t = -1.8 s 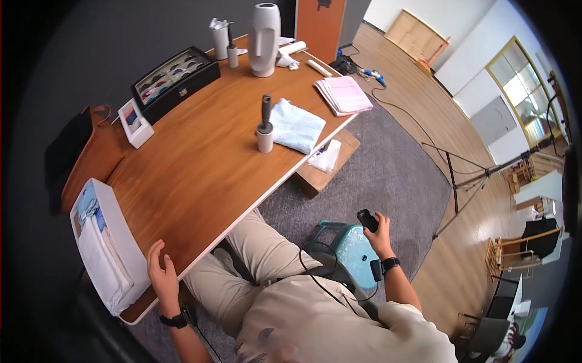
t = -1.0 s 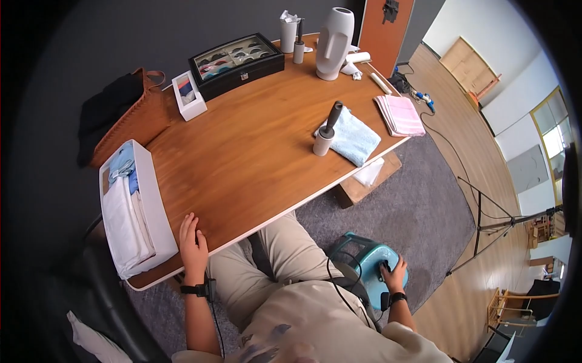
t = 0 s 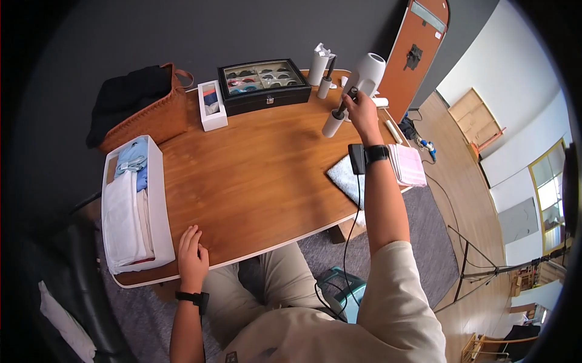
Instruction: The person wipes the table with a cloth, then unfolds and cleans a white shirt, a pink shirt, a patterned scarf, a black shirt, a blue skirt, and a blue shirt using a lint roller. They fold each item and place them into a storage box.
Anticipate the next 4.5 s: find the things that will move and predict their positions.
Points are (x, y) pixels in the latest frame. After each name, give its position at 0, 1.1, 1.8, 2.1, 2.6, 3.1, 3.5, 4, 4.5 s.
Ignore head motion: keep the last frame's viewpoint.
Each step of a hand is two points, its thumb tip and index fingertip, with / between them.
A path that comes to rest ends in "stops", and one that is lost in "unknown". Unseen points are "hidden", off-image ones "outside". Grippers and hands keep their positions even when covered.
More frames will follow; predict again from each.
light blue wiping cloth: (346, 178) (354, 185) (283, 167) (218, 228) (194, 162) (199, 215) (273, 219) (230, 243) (347, 193)
left hand: (198, 246)/(199, 232) (198, 246)/(198, 232) (198, 247)/(196, 232) (196, 249)/(186, 231) (198, 247)/(188, 230) (198, 248)/(185, 231) (199, 248)/(187, 233) (199, 248)/(188, 232) (197, 249)/(195, 236)
right hand: (343, 95)/(350, 99) (337, 184)/(344, 165) (262, 170)/(268, 146) (201, 252)/(188, 223) (174, 171)/(179, 146) (187, 232)/(172, 212) (258, 229)/(253, 200) (209, 257)/(204, 228) (330, 184)/(344, 167)

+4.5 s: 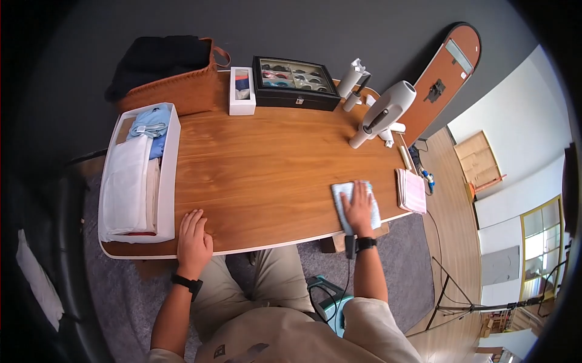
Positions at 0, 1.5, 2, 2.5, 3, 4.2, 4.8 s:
light blue wiping cloth: (356, 206) (321, 179) (254, 159) (205, 187) (216, 222) (217, 224) (205, 237)
left hand: (202, 233)/(203, 218) (204, 232)/(205, 220) (204, 232)/(204, 220) (204, 231)/(196, 206) (210, 236)/(201, 213) (211, 237)/(201, 216) (262, 258)/(258, 246)
right hand: (342, 194)/(358, 181) (302, 166)/(321, 152) (233, 153)/(249, 134) (181, 191)/(187, 165) (197, 238)/(185, 210) (200, 232)/(189, 211) (212, 193)/(207, 188)

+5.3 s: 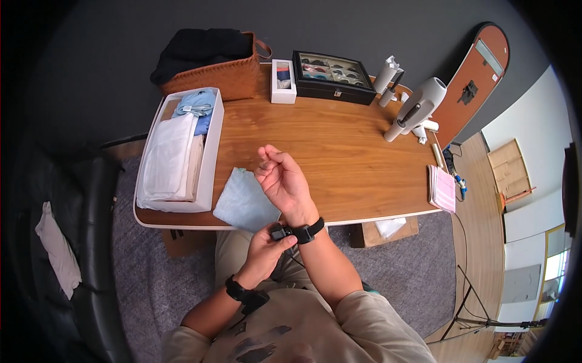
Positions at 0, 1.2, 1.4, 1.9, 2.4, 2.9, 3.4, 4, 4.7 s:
light blue wiping cloth: (245, 201) (245, 201) (245, 201) (248, 201) (294, 180) (375, 170) (247, 167) (344, 193) (413, 179)
left hand: (293, 237)/(291, 225) (294, 253)/(295, 226) (265, 241)/(268, 211) (231, 202)/(235, 188) (233, 201)/(234, 189) (233, 202)/(234, 190) (235, 199)/(226, 179) (240, 201)/(233, 186) (234, 200)/(233, 190)
right hand: (273, 153)/(268, 147) (276, 181)/(265, 182) (281, 184)/(269, 184) (257, 184)/(253, 179) (278, 186)/(290, 163) (363, 158)/(379, 152) (229, 178)/(234, 154) (329, 193)/(343, 174) (402, 169)/(416, 166)

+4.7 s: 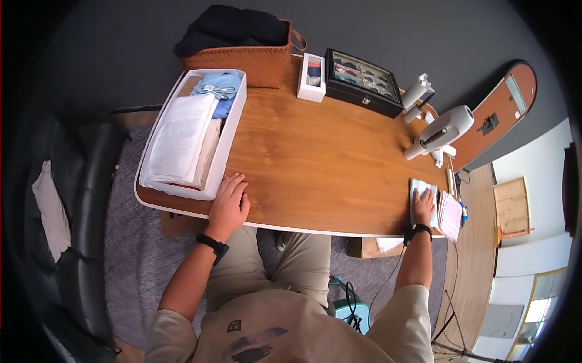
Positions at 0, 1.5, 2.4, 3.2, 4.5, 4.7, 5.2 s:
left hand: (244, 195)/(244, 183) (253, 183)/(252, 180) (251, 148)/(251, 140) (260, 150)/(258, 149) stops
right hand: (415, 189)/(429, 189) (338, 154)/(346, 147) stops

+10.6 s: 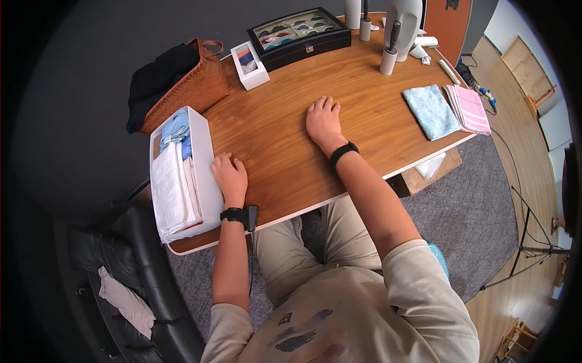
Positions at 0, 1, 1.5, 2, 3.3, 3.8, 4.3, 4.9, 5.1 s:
white shirt: (173, 191) (173, 191) (173, 191) (173, 191) (172, 188) (136, 184) (278, 191) (302, 183) (309, 183)
left hand: (235, 160)/(230, 154) (235, 160)/(230, 154) (235, 160)/(230, 155) (212, 164)/(210, 158) (165, 189)/(155, 201) (116, 215)/(116, 202) (261, 204)/(276, 191) (246, 198)/(263, 185) (259, 208)/(263, 191)

